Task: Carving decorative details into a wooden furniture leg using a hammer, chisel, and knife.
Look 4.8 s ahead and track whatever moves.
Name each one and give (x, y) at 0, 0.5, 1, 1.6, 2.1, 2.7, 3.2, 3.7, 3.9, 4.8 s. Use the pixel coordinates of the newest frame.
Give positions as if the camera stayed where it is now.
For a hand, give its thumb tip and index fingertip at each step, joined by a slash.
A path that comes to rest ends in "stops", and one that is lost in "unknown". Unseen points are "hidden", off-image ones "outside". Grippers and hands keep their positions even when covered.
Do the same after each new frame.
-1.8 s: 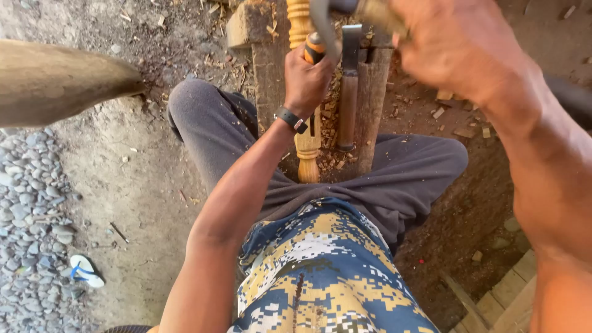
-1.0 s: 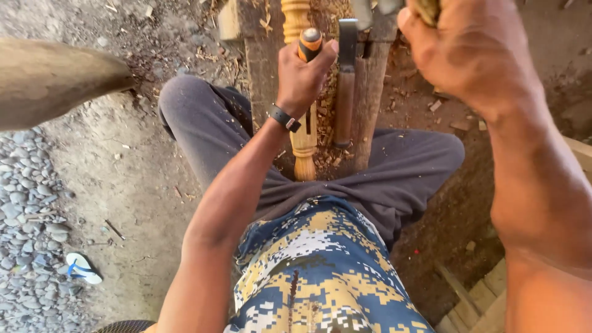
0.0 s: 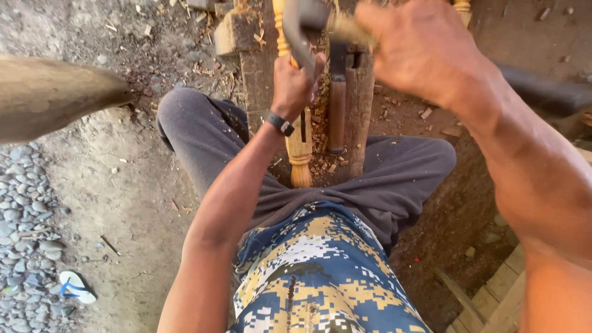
claw hammer with black grip: (370, 35) (360, 52) (397, 182) (376, 197) (379, 169) (377, 157) (384, 178) (383, 175) (384, 174) (383, 169)
narrow chisel with orange and black handle: (296, 65) (308, 64) (302, 59) (283, 100) (319, 133) (302, 85) (334, 110) (328, 186) (325, 181) (333, 157)
left hand: (323, 55)/(319, 56) (331, 54)/(325, 56) (318, 24)/(310, 35) (300, 77)/(294, 94) (339, 127)/(326, 135) (325, 84)/(317, 93) (345, 129)/(359, 88) (344, 212)/(341, 199) (341, 202)/(336, 194) (340, 176)/(344, 171)
right hand: (382, 36)/(382, 38) (387, 60)/(358, 38) (388, 180)/(389, 177) (368, 204)/(374, 202) (376, 183)/(375, 176) (377, 176)/(381, 173) (380, 183)/(387, 186) (379, 179)/(384, 180) stops

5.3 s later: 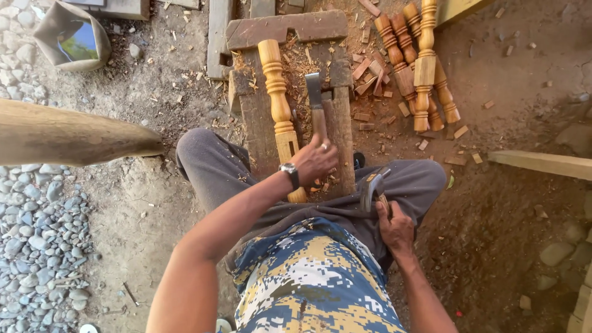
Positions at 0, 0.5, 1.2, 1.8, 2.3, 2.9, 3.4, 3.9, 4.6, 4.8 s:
claw hammer with black grip: (382, 200) (383, 208) (370, 205) (340, 186) (340, 208) (347, 209) (381, 210) (380, 210) (376, 220) (375, 222)
narrow chisel with orange and black handle: (316, 176) (305, 167) stops
wide chisel with wooden handle: (318, 118) (294, 121) (252, 136) (276, 143) (289, 159) (292, 162) (250, 147) (246, 150) (279, 114) (301, 131)
left hand: (319, 164)/(330, 155) (317, 136)/(325, 106) (289, 154)/(284, 160) (289, 166)/(284, 173) (306, 175)/(297, 176) (313, 176)/(309, 177) (281, 153)/(277, 151) (286, 155)/(282, 154) (270, 135)/(284, 92) (321, 148)/(311, 141)
right hand: (376, 205)/(381, 212) (380, 212)/(382, 216) (369, 205)/(368, 213) (338, 194)/(340, 190) (329, 221)/(345, 209) (340, 218)/(351, 211) (377, 222)/(385, 217) (377, 221)/(386, 213) (370, 231)/(378, 221) (369, 230)/(374, 225)

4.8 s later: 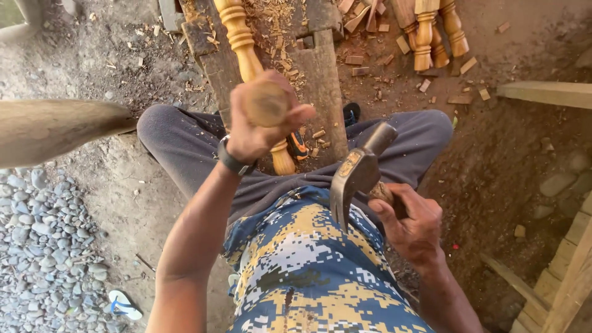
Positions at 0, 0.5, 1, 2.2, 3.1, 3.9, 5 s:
claw hammer with black grip: (377, 190) (376, 195) (372, 193) (342, 166) (367, 153) (335, 149) (402, 147)
narrow chisel with orange and black handle: (296, 142) (296, 142) (296, 142) (296, 142) (296, 142) hidden (298, 83)
wide chisel with wooden handle: (267, 107) (295, 117) (295, 121) (276, 143) (292, 108) (275, 116) (297, 63)
left hand: (305, 113)/(292, 106) (320, 129)/(309, 127) (320, 130)/(309, 129) (303, 156)/(297, 140) (317, 119)/(308, 119) (301, 144)/(297, 121) (306, 102)/(306, 98)
right hand: (371, 200)/(376, 192) (370, 204)/(375, 200) (369, 202)/(373, 197) (341, 170)/(342, 166) (365, 166)/(366, 164) (333, 164)/(344, 159) (398, 149)/(401, 158)

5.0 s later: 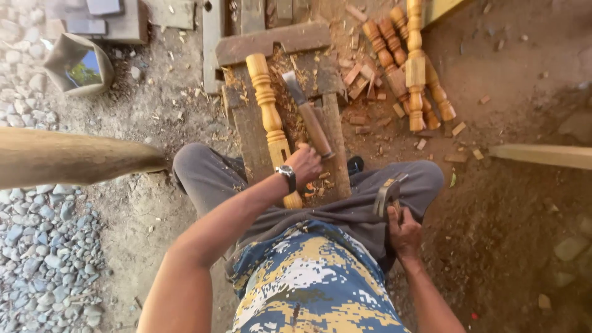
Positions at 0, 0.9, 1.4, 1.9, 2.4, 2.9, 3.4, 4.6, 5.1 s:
claw hammer with black grip: (393, 205) (386, 200) (396, 220) (396, 225) (396, 225) (398, 226) (395, 228) (346, 199) (344, 215)
narrow chisel with orange and black handle: (302, 153) (294, 128) (234, 153) (239, 156) (234, 150) (245, 172) (261, 180) (271, 146) (269, 178)
left hand: (309, 167)/(308, 164) (297, 146)/(308, 118) (223, 130)/(227, 147) (237, 141)/(240, 152) (232, 143)/(226, 133) (257, 164)/(256, 173) (283, 176)/(277, 184) (289, 139)/(282, 142) (287, 180)/(286, 174)
right hand: (389, 207)/(394, 217) (383, 206)/(386, 215) (392, 220)/(398, 233) (391, 226)/(397, 239) (390, 223)/(397, 237) (395, 226)/(400, 241) (392, 225)/(396, 242) (345, 207)/(347, 211) (343, 222)/(344, 226)

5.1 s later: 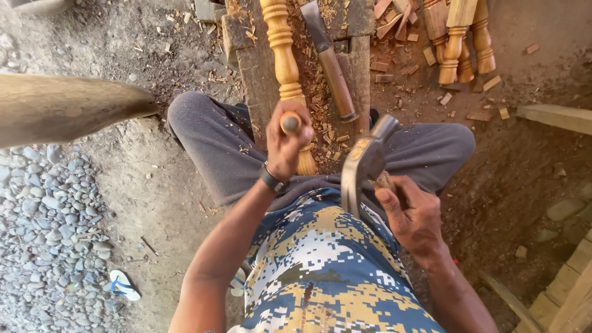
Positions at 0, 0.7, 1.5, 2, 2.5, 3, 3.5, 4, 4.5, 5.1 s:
claw hammer with black grip: (381, 179) (384, 179) (355, 181) (376, 169) (405, 170) (366, 100) (352, 105) (353, 111) stops
narrow chisel with orange and black handle: (291, 125) (298, 103) (310, 150) (294, 99) (284, 101) (294, 98) (294, 90) (298, 89) (296, 98) (313, 158)
left hand: (313, 126)/(311, 117) (326, 96)/(317, 101) (330, 144)/(320, 150) (311, 80)/(307, 97) (308, 92)/(279, 76) (311, 79)/(307, 81) (315, 74)/(309, 84) (318, 80)/(315, 85) (325, 102)/(321, 104) (337, 182)/(335, 184)
right hand: (380, 188)/(377, 190) (381, 189)/(386, 188) (337, 183)/(348, 175) (369, 183)/(379, 178) (384, 169)/(385, 158) (353, 136)/(354, 135) (355, 127)/(348, 125) (288, 97)/(295, 56) (282, 81)/(284, 86) (306, 191)/(306, 162)

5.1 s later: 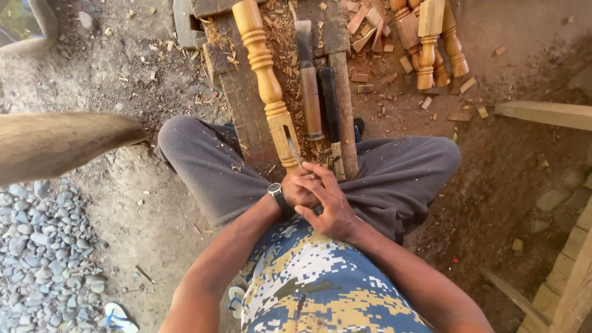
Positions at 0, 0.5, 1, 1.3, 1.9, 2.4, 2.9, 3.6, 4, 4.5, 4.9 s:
narrow chisel with orange and black handle: (302, 170) (302, 161) (305, 165) (301, 170) (302, 166) (308, 168) (303, 170) (311, 170) (306, 167) (380, 161) (370, 179)
turned wooden furniture leg: (272, 97) (272, 97) (275, 93) (269, 90) (274, 88) (277, 85) (276, 89) (276, 86) (277, 90) (272, 94) (272, 94)
left hand: (327, 192)/(325, 194) (319, 170)/(321, 167) (298, 184)/(279, 155) (291, 161)/(270, 138) (295, 160)/(277, 139) (299, 158)/(279, 137) (299, 158)/(281, 135) (300, 160)/(281, 139) (300, 160)/(281, 138) (312, 175)/(307, 146) (271, 131)/(277, 90)
right hand: (296, 204)/(294, 176) (294, 207)/(299, 177) (306, 186)/(308, 159) (299, 188)/(302, 163) (304, 171)/(298, 169) (313, 184)/(310, 177) (307, 174)/(302, 172) (315, 186)/(315, 179) (309, 173)/(307, 170) (378, 176)/(371, 163) (363, 197)/(364, 184)

